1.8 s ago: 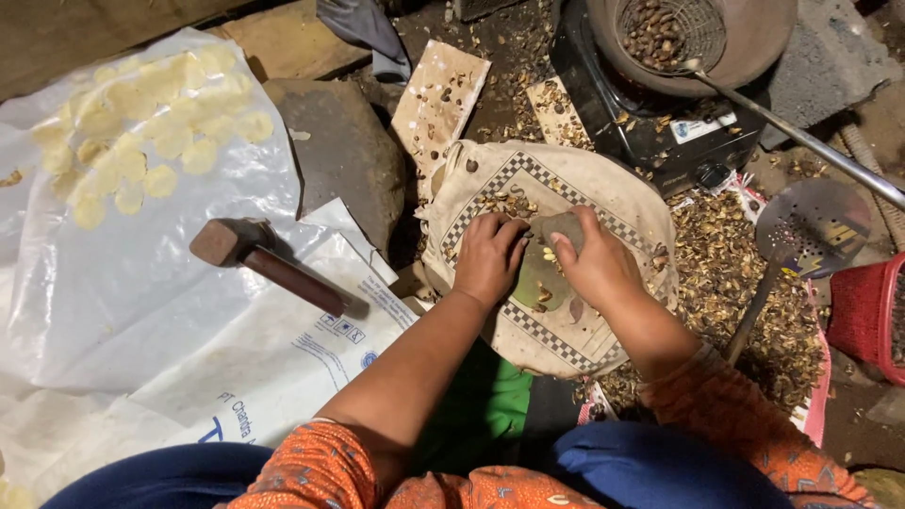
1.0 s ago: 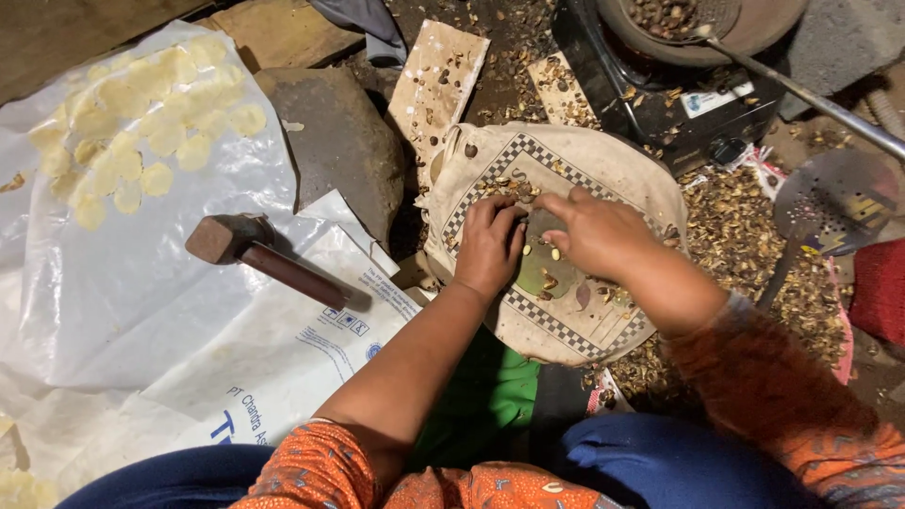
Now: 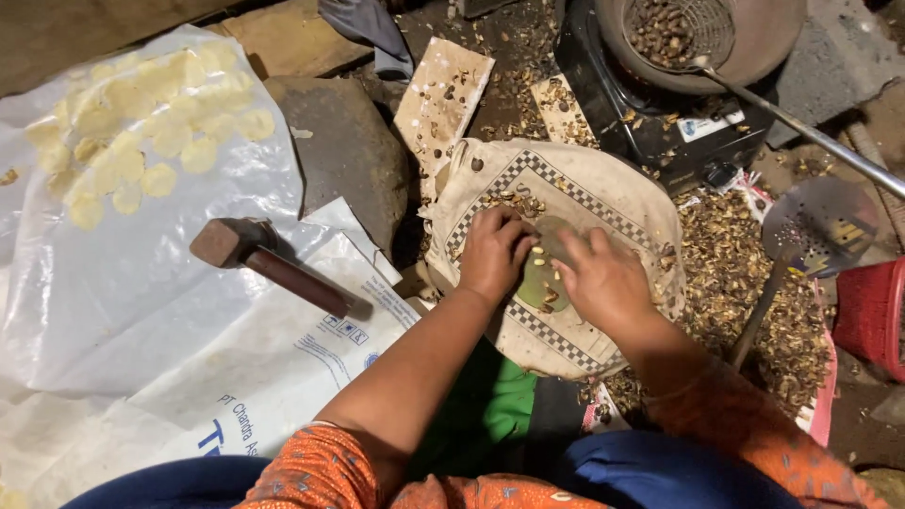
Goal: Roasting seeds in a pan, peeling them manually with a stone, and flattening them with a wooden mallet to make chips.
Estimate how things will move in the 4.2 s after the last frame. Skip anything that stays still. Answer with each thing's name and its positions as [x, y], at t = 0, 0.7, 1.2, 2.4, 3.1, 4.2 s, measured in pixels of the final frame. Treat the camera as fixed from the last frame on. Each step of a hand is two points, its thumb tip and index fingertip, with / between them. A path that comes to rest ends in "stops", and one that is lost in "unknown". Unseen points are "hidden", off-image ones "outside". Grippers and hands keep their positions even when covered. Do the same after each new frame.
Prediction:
round grey stone: [559, 240] [558, 238] [563, 231] [546, 243] [540, 217] [614, 221]
left hand: [537, 246]/[531, 239] [528, 246]/[527, 237] [520, 249]/[521, 235] [528, 276]/[488, 220] [534, 282]/[494, 217] [568, 244]/[569, 209]
right hand: [560, 267]/[563, 233] [558, 264]/[561, 230] [552, 246]/[557, 210] [542, 257]/[542, 225] [533, 229]/[545, 204] [610, 228]/[624, 197]

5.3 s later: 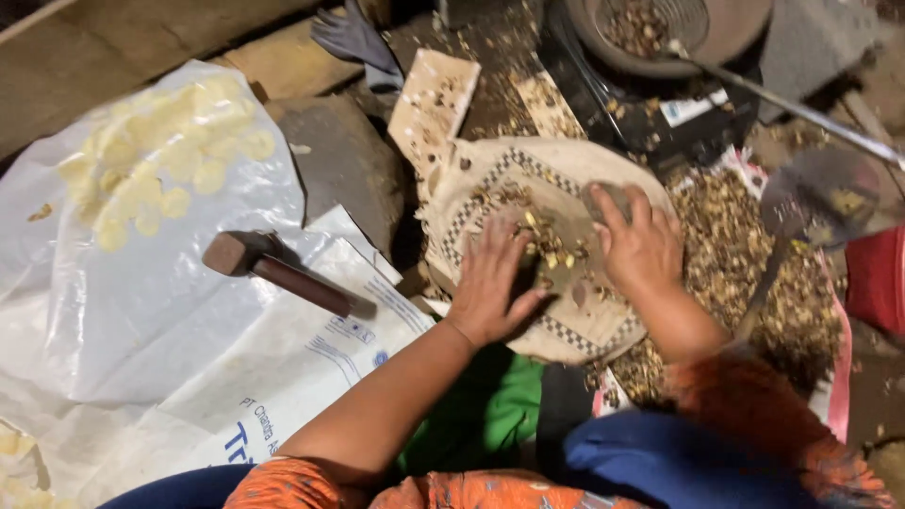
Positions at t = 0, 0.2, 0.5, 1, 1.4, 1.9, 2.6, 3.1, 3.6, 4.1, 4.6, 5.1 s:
brown square-headed mallet: [264, 267] [264, 267] [264, 267] [264, 267] [264, 267] [264, 267] [264, 267] [264, 267] [264, 267] [264, 267] [274, 234] [305, 187]
handful of pale peeled kernels: [557, 257] [557, 257] [557, 257] [557, 257] [557, 257] [527, 237] [504, 241] [486, 262] [460, 278] [392, 226] [188, 222] hidden
left hand: [554, 299]/[535, 240] [628, 389]/[636, 376] [601, 399]/[582, 416] [592, 414]/[591, 399] [522, 318]/[519, 317] [505, 269]/[512, 252] [501, 253]/[500, 237] [471, 241]/[483, 243] [463, 244]/[473, 250] [415, 184]/[434, 177] [216, 189]/[225, 190] [238, 187]/[237, 176]
right hand: [595, 231]/[596, 190] [598, 243]/[589, 233] [583, 259]/[577, 237] [570, 255]/[562, 249] [558, 250]/[551, 244] [525, 239]/[524, 232] [518, 225]/[516, 216] [505, 235]/[500, 227] [512, 246]/[503, 236] [520, 190]/[517, 156] [273, 257]/[291, 222] [294, 208]/[325, 192]

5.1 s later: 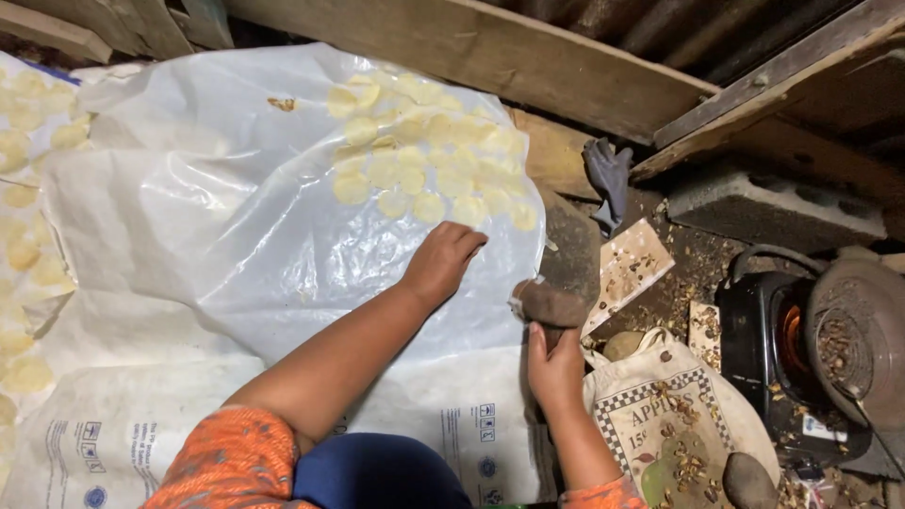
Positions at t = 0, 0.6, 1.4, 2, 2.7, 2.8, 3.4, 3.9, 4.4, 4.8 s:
brown square-headed mallet: [552, 317] [528, 273] [561, 243] [537, 257] [541, 233] [575, 213] [538, 218] [580, 194] [524, 229] [531, 218]
handful of pale peeled kernels: hidden hidden hidden hidden hidden hidden hidden [456, 261] [430, 264] [428, 264]
left hand: [478, 252]/[485, 243] [484, 272]/[479, 264] [474, 264]/[469, 256] [476, 259]/[473, 255] [472, 257]/[476, 240] [485, 255]/[486, 232] [456, 269]/[452, 257] [457, 263]/[452, 258] [436, 265]/[435, 253] [463, 268]/[457, 261]
right hand: [523, 321]/[548, 323] [525, 271]/[538, 289] [539, 265]/[562, 273] [519, 272]/[544, 279] [522, 249]/[548, 257] [556, 238]/[570, 250] [518, 235]/[549, 235] [555, 219]/[562, 224] [509, 246]/[541, 238] [510, 243]/[533, 241]

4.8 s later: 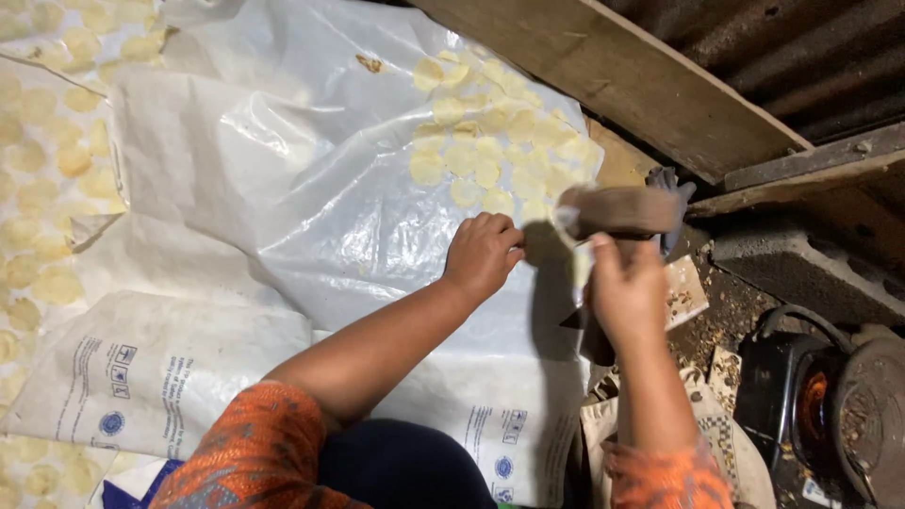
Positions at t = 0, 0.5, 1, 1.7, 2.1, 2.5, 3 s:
brown square-headed mallet: [622, 225] [576, 237] [561, 247] [540, 237] [594, 230] [565, 227] [513, 230]
left hand: [518, 255]/[515, 247] [498, 245]/[491, 242] [486, 247]/[485, 242] [467, 253]/[480, 241] [495, 248]/[498, 221] [480, 230]/[486, 214] [451, 235]/[461, 214]
right hand: [590, 244]/[608, 247] [558, 254]/[583, 257] [545, 260]/[569, 263] [524, 255]/[547, 262] [566, 256]/[580, 253] [548, 242]/[570, 261] [509, 250]/[535, 248]

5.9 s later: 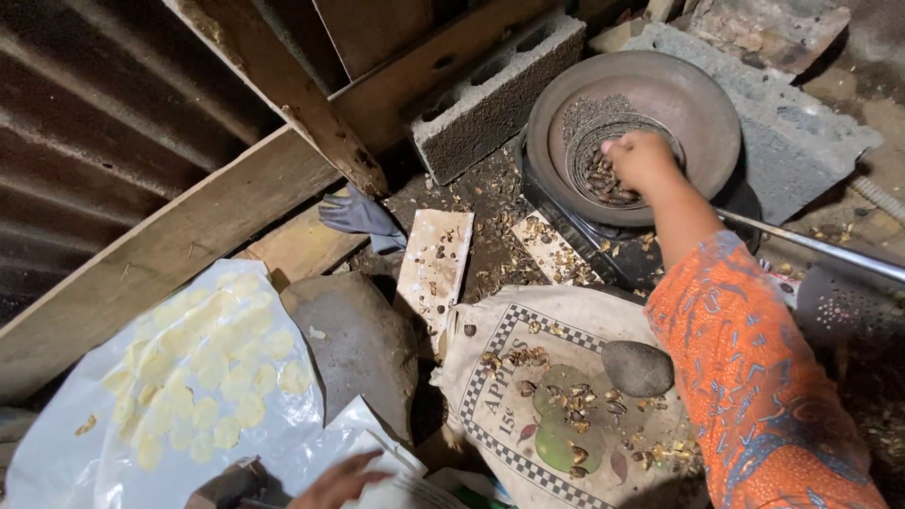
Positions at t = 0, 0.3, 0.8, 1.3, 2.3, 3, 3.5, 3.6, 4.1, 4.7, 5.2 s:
round grey stone: [638, 368] [638, 368] [638, 368] [598, 412] [548, 429] [531, 424] [531, 426] [534, 430] [534, 413] [518, 421] [507, 420]
handful of brown roasted seeds: [611, 158] [611, 255] [565, 385] [553, 392] hidden hidden hidden hidden hidden hidden hidden
left hand: [390, 495]/[400, 434] [501, 299]/[534, 297] [569, 380]/[573, 373] [567, 396]/[561, 386] [542, 395]/[539, 379] [536, 402]/[528, 385] [528, 393]/[523, 382] [529, 396]/[524, 383] [516, 391]/[515, 379] [507, 401]/[505, 384] [505, 386]/[501, 374]
right hand: [614, 151]/[613, 157] [604, 245]/[595, 237] [656, 398]/[659, 391] [606, 397]/[611, 361] [556, 414]/[554, 376] [555, 414]/[556, 377] [557, 409]/[556, 373] [555, 410]/[556, 373] [550, 392]/[559, 358] [538, 399]/[537, 360] [525, 393]/[522, 361]

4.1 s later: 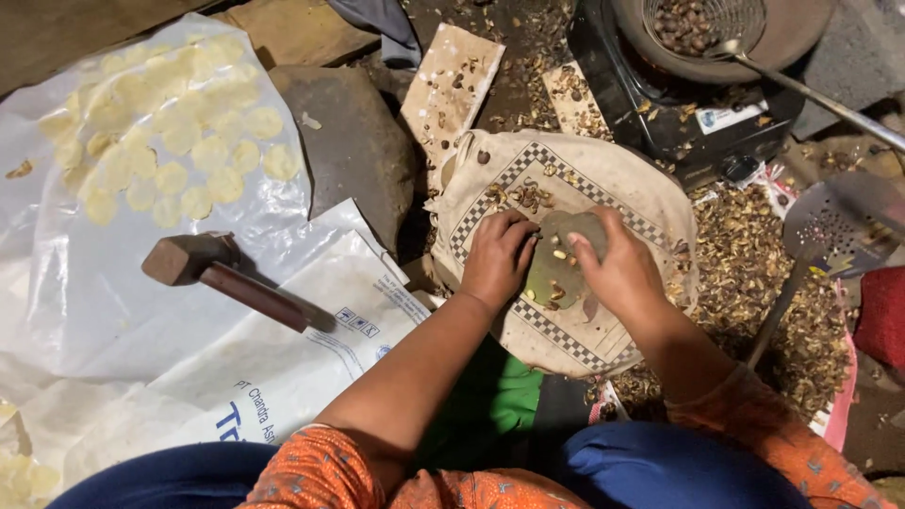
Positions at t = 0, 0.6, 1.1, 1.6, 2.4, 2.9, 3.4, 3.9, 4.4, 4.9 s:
round grey stone: [581, 235] [569, 235] [553, 234] [550, 234] [550, 237] [552, 239] [560, 232] [553, 232] [541, 206] [570, 216]
left hand: [534, 240]/[535, 228] [524, 245]/[527, 229] [522, 234]/[521, 223] [521, 243]/[523, 222] [531, 244]/[532, 231] [528, 240]/[529, 229] [517, 256]/[509, 234] [508, 246]/[498, 205] [516, 252]/[507, 206] [514, 255]/[501, 211]
right hand: [572, 243]/[588, 213] [560, 245]/[569, 208] [546, 239]/[549, 209] [548, 254]/[553, 216] [549, 256]/[555, 220] [548, 258]/[550, 228] [544, 248]/[558, 213] [541, 242]/[548, 207] [530, 215]/[545, 191] [567, 237]/[572, 200]

